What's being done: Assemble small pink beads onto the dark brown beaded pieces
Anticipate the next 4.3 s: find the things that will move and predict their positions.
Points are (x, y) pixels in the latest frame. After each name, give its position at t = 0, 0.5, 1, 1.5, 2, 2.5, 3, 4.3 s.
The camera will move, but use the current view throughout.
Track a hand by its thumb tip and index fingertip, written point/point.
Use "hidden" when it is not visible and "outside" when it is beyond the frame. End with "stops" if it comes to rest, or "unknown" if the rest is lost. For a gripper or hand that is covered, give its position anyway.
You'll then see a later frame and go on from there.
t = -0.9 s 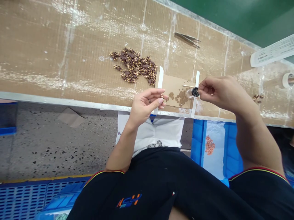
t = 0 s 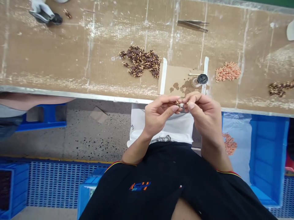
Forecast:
dark brown beaded piece: (178, 103) (179, 106) (178, 103) (175, 104) (173, 105) (171, 101) (173, 105) (156, 85)
left hand: (180, 108)/(178, 100) (181, 109)/(181, 102) (179, 106)/(181, 100) (178, 108)/(180, 100) (174, 103)/(177, 96) (171, 104)/(172, 98) (172, 107)/(173, 102) (159, 85)/(154, 90)
right hand: (186, 103)/(188, 110) (177, 107)/(183, 112) (176, 104)/(182, 109) (177, 106)/(181, 111) (176, 105)/(171, 108) (171, 101)/(172, 108) (170, 105)/(175, 113) (147, 84)/(162, 101)

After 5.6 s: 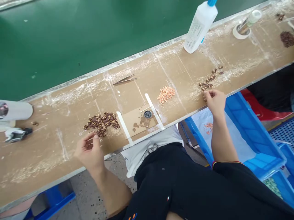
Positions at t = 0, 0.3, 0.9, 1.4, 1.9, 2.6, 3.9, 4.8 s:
dark brown beaded piece: hidden hidden hidden (106, 133) (112, 135) (116, 136) (124, 135) (122, 140)
left hand: (97, 132)/(96, 132) (103, 132)/(99, 130) (106, 133)/(104, 133) (103, 134)/(103, 136) (111, 136)/(111, 136) (114, 138)/(117, 135) (123, 137)/(124, 133) (122, 140)/(125, 133)
right hand: (204, 93)/(204, 97) (202, 94)/(201, 102) (167, 104)/(167, 107) (168, 104)/(171, 106) (168, 105)/(170, 106) (168, 106)/(171, 108) (158, 114)/(159, 114) (157, 111)/(157, 115)

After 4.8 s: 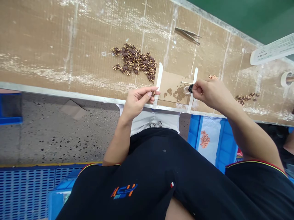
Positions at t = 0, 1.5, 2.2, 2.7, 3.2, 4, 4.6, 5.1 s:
dark brown beaded piece: (153, 94) (188, 104) (184, 105) (182, 109) (180, 105) (182, 107) (182, 109) (181, 107)
small pink bead: (192, 89) (194, 109) (185, 106) hidden hidden hidden hidden hidden
left hand: (156, 94)/(158, 89) (191, 109)/(187, 102) (190, 110)/(184, 105) (186, 113)/(188, 107) (183, 106)/(179, 100) (187, 111)/(182, 104) (186, 113)/(184, 106) (183, 110)/(179, 101)
right hand: (197, 91)/(197, 94) (199, 106)/(192, 114) (181, 109)/(184, 113) (177, 111)/(181, 116) (179, 106)/(181, 109) (182, 107)/(182, 115) (183, 112)/(175, 115) (179, 111)/(180, 116)

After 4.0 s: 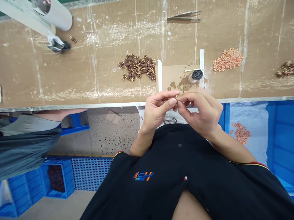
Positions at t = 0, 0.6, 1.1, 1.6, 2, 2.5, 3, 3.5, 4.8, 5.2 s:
dark brown beaded piece: (177, 98) (177, 101) (177, 98) (179, 97) (180, 98) (199, 90) (276, 79) hidden hidden hidden
left hand: (179, 101)/(178, 94) (180, 104)/(179, 96) (176, 101)/(175, 93) (180, 99)/(176, 97) (182, 98)/(176, 98) (172, 92)/(169, 83) (148, 73)/(149, 68) (139, 78)/(141, 78) (150, 82)/(152, 86) (149, 88)/(151, 91)
right hand: (179, 98)/(178, 106) (181, 103)/(172, 107) (174, 103)/(179, 107) (176, 99)/(184, 105) (176, 100)/(184, 106) (201, 91)/(202, 96) (264, 80)/(267, 80) (214, 76)/(216, 77) (221, 84)/(225, 85) (223, 86)/(224, 90)

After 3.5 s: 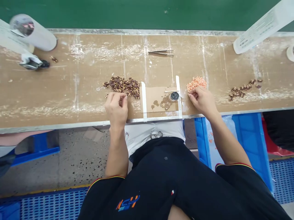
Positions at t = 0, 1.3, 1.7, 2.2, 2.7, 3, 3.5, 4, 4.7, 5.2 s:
dark brown beaded piece: hidden hidden hidden (140, 106) (131, 106) (131, 106) (131, 105) (133, 108) (162, 107) (162, 113)
small pink bead: hidden hidden hidden hidden (179, 95) (177, 95) (178, 95) (178, 94) (170, 107) (165, 113)
left hand: (125, 97)/(127, 98) (135, 101)/(138, 104) (134, 106)/(136, 109) (133, 111)/(138, 111) (130, 108)/(131, 104) (130, 107)/(131, 104) (130, 107)/(131, 104) (132, 107)/(130, 104) (163, 111)/(162, 104) (163, 117)/(163, 111)
right hand: (189, 95)/(191, 97) (195, 102)/(198, 103) (197, 103)/(198, 107) (198, 103)/(199, 104) (183, 96)/(181, 99) (182, 96)/(180, 99) (181, 96)/(180, 99) (180, 96)/(181, 99) (165, 106)/(173, 112) (166, 113)/(168, 119)

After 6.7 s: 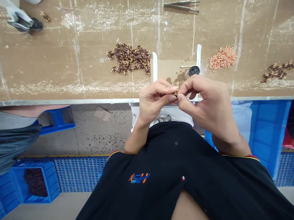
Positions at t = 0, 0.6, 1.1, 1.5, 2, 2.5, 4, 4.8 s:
dark brown beaded piece: (176, 94) (177, 93) (174, 94) (172, 95) (171, 90) (172, 92) (182, 93) (287, 73)
left hand: (178, 97)/(174, 95) (178, 96)/(175, 92) (176, 98)/(172, 94) (172, 94)/(168, 89) (172, 94)/(167, 90) (173, 94)/(169, 93) (184, 95)/(179, 94) (119, 69)/(117, 69)
right hand: (176, 97)/(182, 102) (178, 96)/(182, 100) (175, 96)/(179, 100) (176, 97)/(169, 100) (167, 94)/(174, 98) (166, 96)/(175, 101) (177, 96)/(181, 103) (290, 74)/(288, 74)

